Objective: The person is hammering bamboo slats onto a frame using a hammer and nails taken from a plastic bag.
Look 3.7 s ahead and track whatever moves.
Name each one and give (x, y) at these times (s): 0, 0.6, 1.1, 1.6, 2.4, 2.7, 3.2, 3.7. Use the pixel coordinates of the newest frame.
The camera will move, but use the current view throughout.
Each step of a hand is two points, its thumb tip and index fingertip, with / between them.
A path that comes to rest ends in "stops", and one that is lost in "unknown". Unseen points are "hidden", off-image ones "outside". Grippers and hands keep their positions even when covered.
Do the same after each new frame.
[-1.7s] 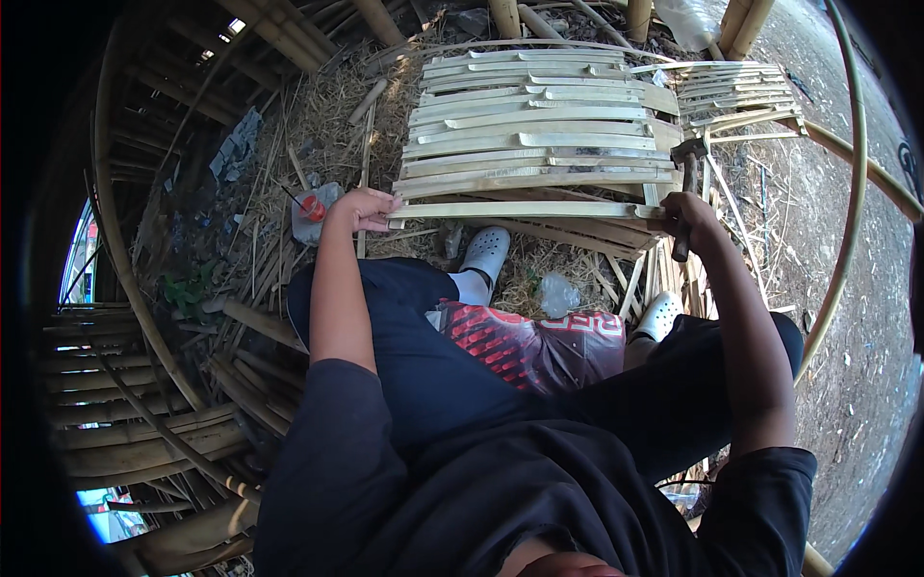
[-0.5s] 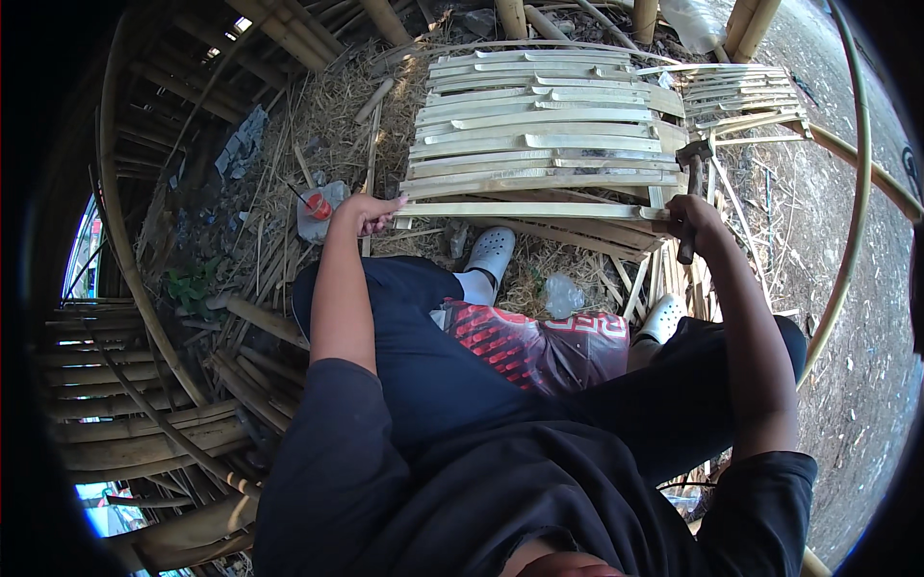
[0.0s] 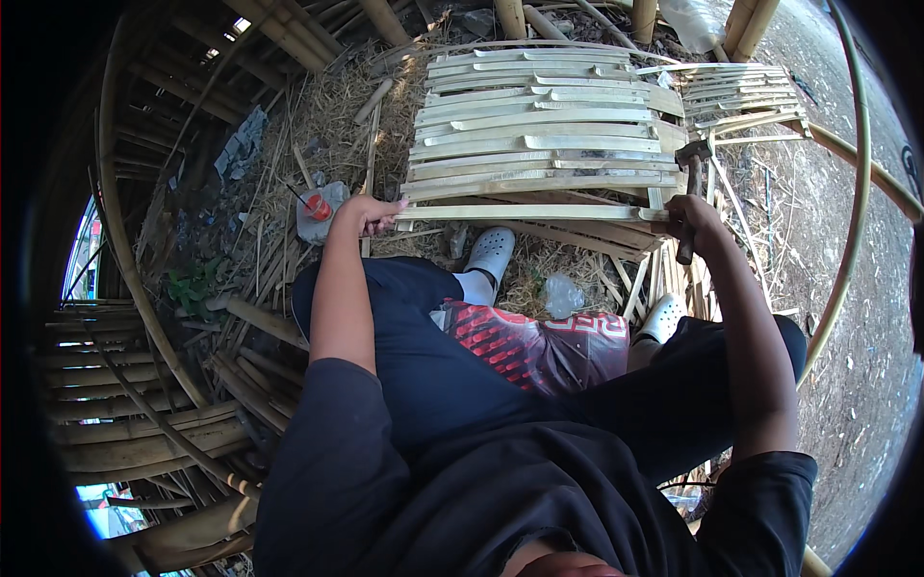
hammer with wooden handle: (693, 188) (695, 190) (684, 190) (688, 191) (684, 189) (673, 182) (688, 182) (701, 183)
long pale bamboo slat: (525, 212) (528, 209) (527, 217) (530, 215) (532, 212) (524, 211) (534, 203) (543, 195)
slatted bamboo panel: (540, 127) (540, 127) (540, 127) (540, 127) (544, 121) (535, 122) (548, 118) (560, 105)
left hand: (409, 203)/(386, 220) (391, 217)/(387, 221) (396, 227)/(389, 226) (390, 229)/(391, 205) (412, 169)/(403, 194) (423, 164)/(414, 193) (415, 157)/(401, 189) (420, 137)/(404, 168)

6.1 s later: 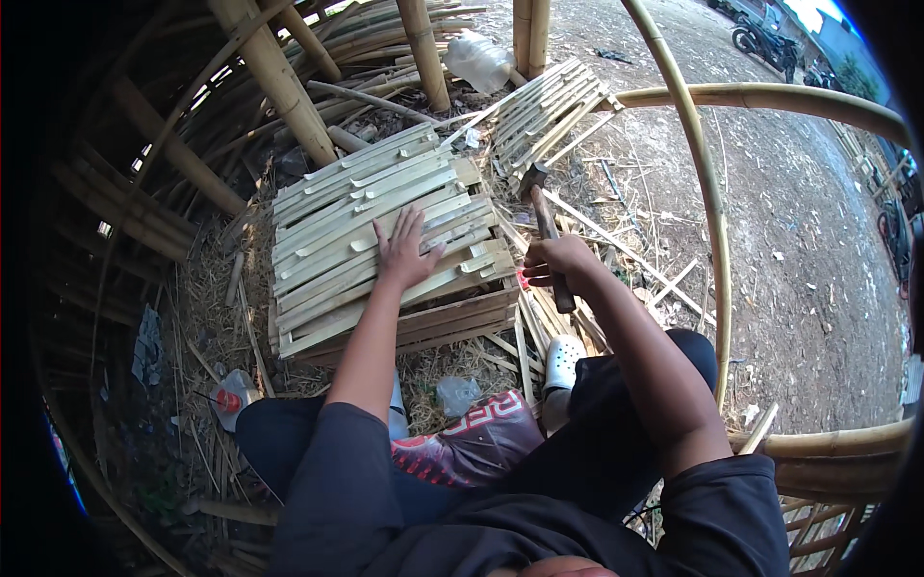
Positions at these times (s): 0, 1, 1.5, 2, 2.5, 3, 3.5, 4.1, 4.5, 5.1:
hammer with wooden handle: (546, 225) (504, 245) (494, 242) (481, 221) (484, 230) (490, 227) (483, 206) (501, 238) (508, 196) (499, 243)
right hand: (530, 253)/(530, 260) (521, 280)/(548, 293) (504, 264)/(538, 286) (503, 251)/(532, 278) (501, 256)/(532, 285) (507, 253)/(540, 287) (498, 247)/(528, 280) (514, 259)/(543, 290) (512, 245)/(537, 276) (513, 262)/(546, 292)

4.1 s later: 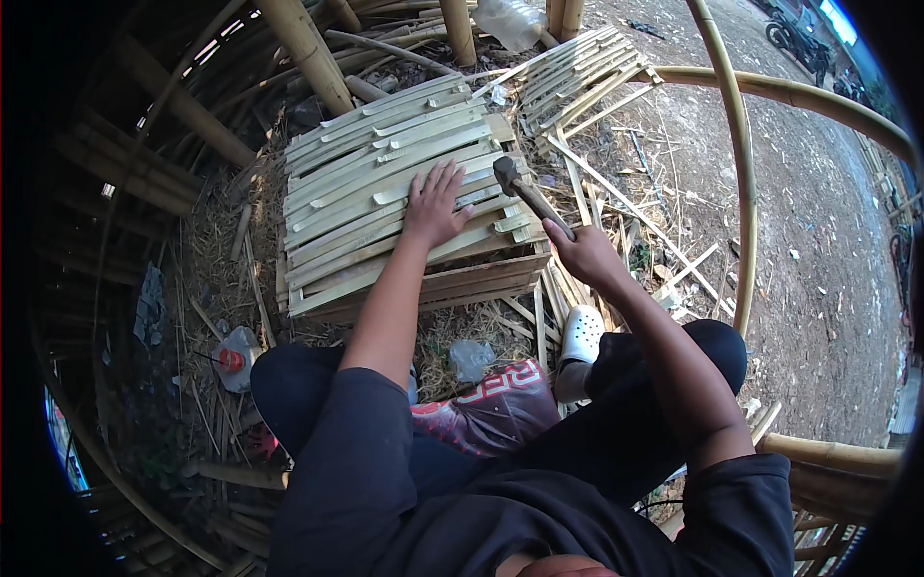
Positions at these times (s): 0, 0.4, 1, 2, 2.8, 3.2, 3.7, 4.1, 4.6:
hammer with wooden handle: (533, 201) (546, 157) (530, 205) (536, 196) (553, 213) (580, 197) (570, 208) (517, 207) (420, 197)
long pale bamboo slat: (404, 265) (404, 265) (404, 265) (404, 265) (404, 265) (404, 265) (404, 304) (401, 303) (413, 318)
left hand: (467, 207)/(461, 167) (464, 207)/(458, 167) (464, 208)/(462, 169) (465, 209)/(464, 169) (468, 208)/(462, 168) (464, 206)/(459, 171) (464, 270)/(458, 242) (403, 302)/(402, 280) (336, 374)/(338, 359)
right hand: (546, 223)/(572, 259) (549, 210)/(570, 244) (545, 227)/(575, 261) (558, 229)/(583, 271) (568, 254)/(590, 295) (590, 224)/(606, 270) (576, 210)/(599, 255) (526, 207)/(554, 250) (437, 217)/(460, 220)

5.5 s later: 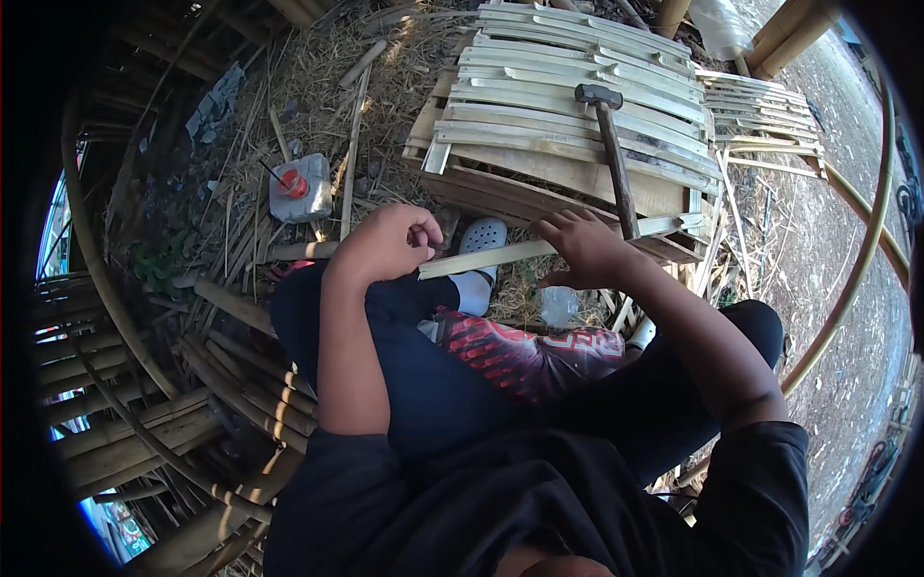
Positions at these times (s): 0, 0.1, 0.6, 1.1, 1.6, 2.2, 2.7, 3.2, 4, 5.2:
long pale bamboo slat: (556, 245) (558, 247) (537, 228) (537, 214) (539, 212) (538, 209) (539, 211) (537, 208) (539, 220) (543, 224)
left hand: (427, 254)/(432, 238) (415, 252)/(417, 231) (404, 261)/(417, 223) (391, 233)/(420, 204) (387, 228)/(417, 198) (403, 215)/(423, 191) (404, 217)/(423, 203) (404, 210)/(412, 204) (404, 225)/(402, 236) (391, 171)/(402, 165)
right hand: (549, 269)/(540, 227) (551, 264)/(539, 233) (562, 236)/(553, 215) (563, 225)/(554, 203) (557, 224)/(558, 205) (556, 219)/(557, 203) (555, 219)/(557, 204) (554, 220)/(555, 202) (558, 227)/(551, 211) (562, 231)/(552, 210)

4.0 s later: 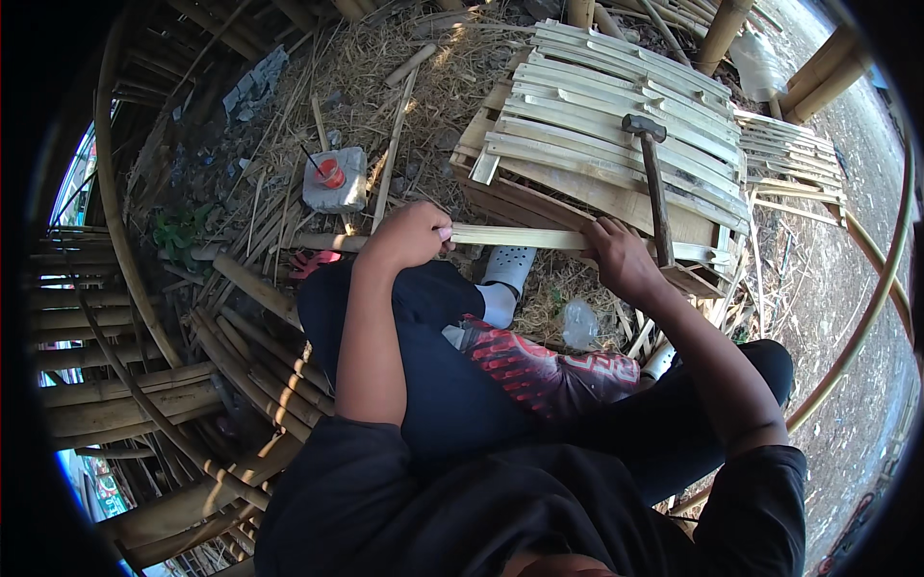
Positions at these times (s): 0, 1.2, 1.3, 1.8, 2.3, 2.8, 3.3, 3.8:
long pale bamboo slat: (580, 241) (584, 244) (586, 245) (585, 244) (583, 242) (616, 245) (627, 248) (608, 248)
left hand: (445, 229)/(441, 240) (441, 174)/(451, 170) (439, 167)/(451, 156) (441, 180)/(454, 168) (491, 233)/(498, 230) (490, 255)/(498, 245) (490, 255)/(490, 249) (501, 247)/(499, 246)
right hand: (593, 250)/(589, 234) (597, 254)/(591, 233) (597, 255)/(592, 234) (597, 255)/(593, 235) (591, 256)/(588, 233) (508, 257)/(515, 240) (513, 257)/(518, 253) (520, 260)/(517, 251)

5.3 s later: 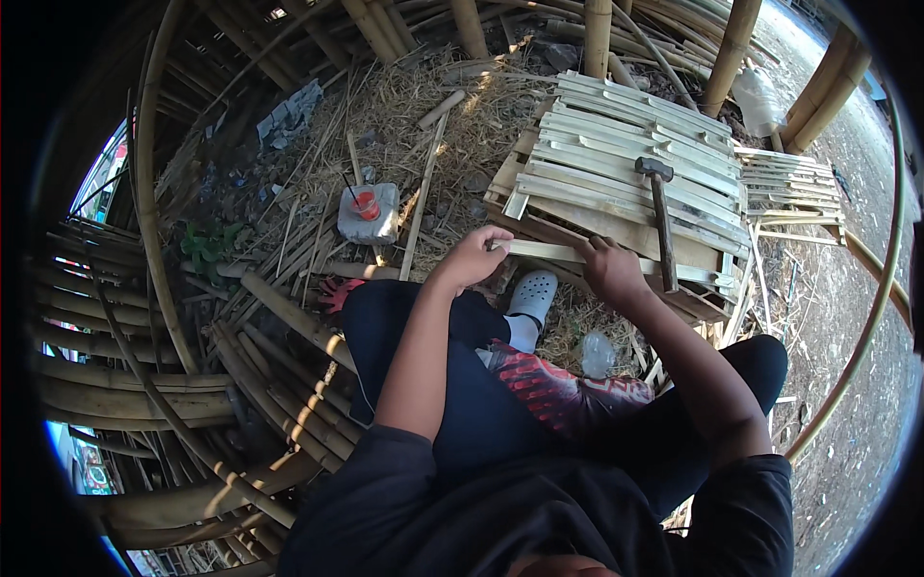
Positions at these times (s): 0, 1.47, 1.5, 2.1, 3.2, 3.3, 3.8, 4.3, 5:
long pale bamboo slat: (592, 257) (607, 234) stops
thin bamboo splinter: hidden hidden hidden (501, 189) (501, 176) (502, 171) (417, 149) hidden hidden
left hand: (509, 249)/(508, 239) (494, 205)/(492, 203) (496, 204)/(494, 201) (501, 191)/(500, 184) (499, 176)/(497, 174) (489, 170)/(489, 172) (404, 159)/(404, 158) (378, 112)/(358, 105) (400, 271)/(395, 263)
right hand: (590, 268)/(584, 252) (598, 238)/(597, 230) (598, 238)/(597, 231) (595, 233)/(597, 225) (601, 231)/(600, 220) (599, 231)/(599, 218) (599, 230)/(599, 217) (596, 227)/(594, 213) (598, 239)/(603, 215)

